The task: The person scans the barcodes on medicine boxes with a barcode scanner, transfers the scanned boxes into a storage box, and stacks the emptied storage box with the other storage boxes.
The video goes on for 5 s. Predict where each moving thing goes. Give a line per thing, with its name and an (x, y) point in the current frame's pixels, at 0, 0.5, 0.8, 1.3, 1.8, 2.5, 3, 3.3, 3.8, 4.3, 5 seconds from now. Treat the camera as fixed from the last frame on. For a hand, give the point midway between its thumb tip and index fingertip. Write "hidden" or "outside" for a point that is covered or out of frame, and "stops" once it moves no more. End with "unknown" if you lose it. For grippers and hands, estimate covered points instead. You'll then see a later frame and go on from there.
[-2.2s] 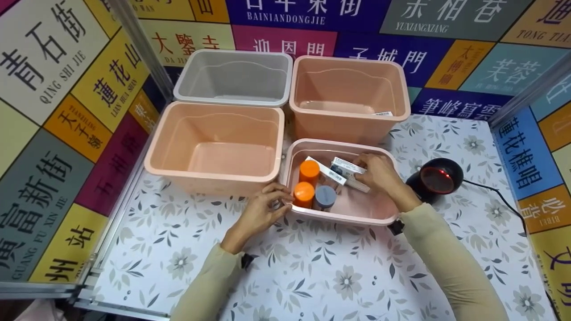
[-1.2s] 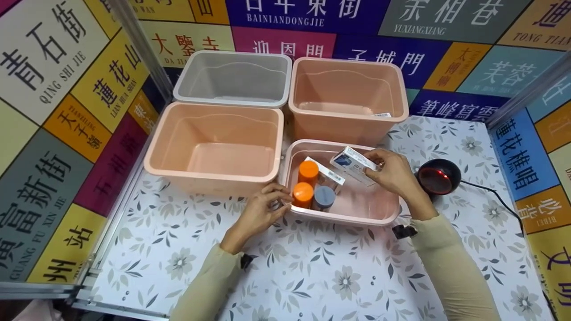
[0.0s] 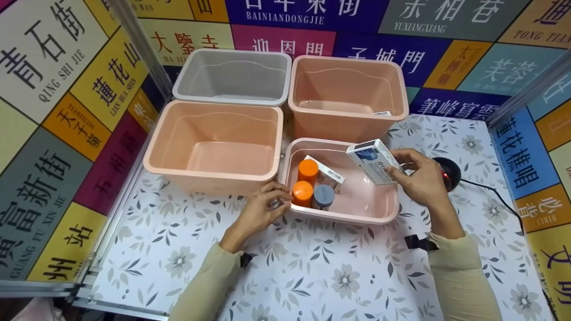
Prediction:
white medicine box with blue picture: (374, 162) (387, 165) (397, 168) (416, 170) (429, 175) (441, 188) (446, 192) (447, 192) (445, 194) (444, 193) (437, 184)
right hand: (394, 157) (407, 162) (418, 165) (437, 167) (447, 175) (458, 189) (462, 195) (462, 196) (458, 198) (458, 198) (448, 190)

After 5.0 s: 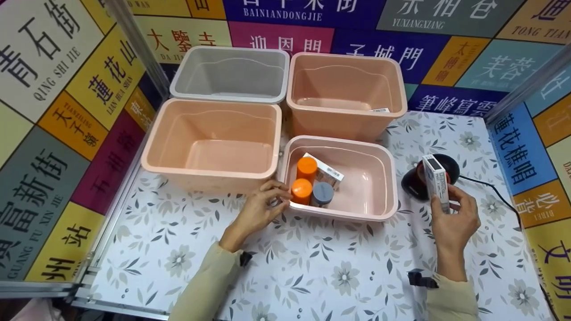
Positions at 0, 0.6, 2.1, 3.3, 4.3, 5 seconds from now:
white medicine box with blue picture: (435, 181) (434, 176) (436, 178) (437, 188) (424, 194) (420, 194)
right hand: (447, 187) (444, 182) (449, 184) (447, 193) (436, 197) (432, 196)

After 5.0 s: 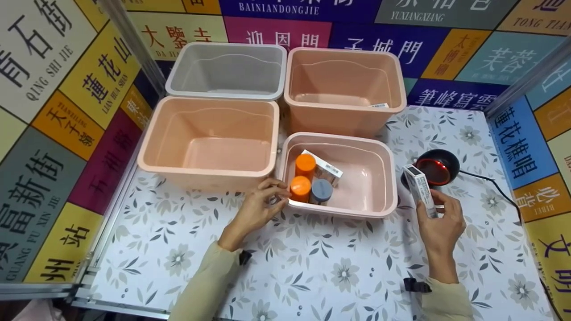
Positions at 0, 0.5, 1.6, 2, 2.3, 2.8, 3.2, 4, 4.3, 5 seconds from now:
white medicine box with blue picture: (419, 190) (419, 191) (423, 196) (424, 197) (425, 194) (426, 182) (428, 168) (422, 135) (420, 121) (406, 102)
right hand: (432, 192) (432, 193) (434, 198) (436, 198) (438, 196) (439, 183) (441, 169) (438, 135) (436, 120) (422, 100)

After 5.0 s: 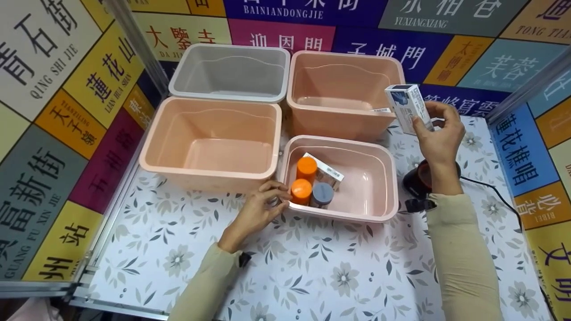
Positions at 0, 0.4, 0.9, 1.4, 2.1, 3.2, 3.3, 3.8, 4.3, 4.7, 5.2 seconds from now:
white medicine box with blue picture: (409, 108) (404, 102) (397, 98) (392, 93) (379, 94) (361, 99) (360, 99) (355, 101) (352, 103) hidden hidden
right hand: (424, 106) (418, 100) (411, 94) (406, 90) (392, 92) (372, 95) (371, 96) (366, 96) stops

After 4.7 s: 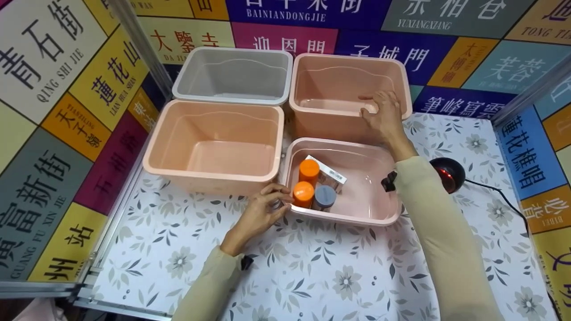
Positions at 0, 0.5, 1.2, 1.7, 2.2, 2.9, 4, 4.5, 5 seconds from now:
right hand: (366, 100) (368, 101) (368, 106) (366, 111) (364, 118) (359, 130) (352, 159) (347, 164) (345, 169)

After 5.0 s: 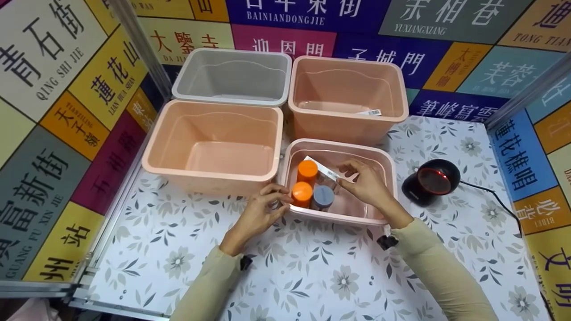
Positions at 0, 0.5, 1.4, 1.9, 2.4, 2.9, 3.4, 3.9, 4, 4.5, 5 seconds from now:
white medicine box with printed text: (325, 172) (325, 173) (328, 175) (329, 176) (330, 177) (333, 176) (339, 174) (344, 166) (346, 166) (355, 164) (368, 164)
right hand: (343, 169) (345, 173) (348, 175) (346, 181) (347, 182) (350, 180) (358, 176) (366, 171) (368, 170) (379, 169) (392, 170)

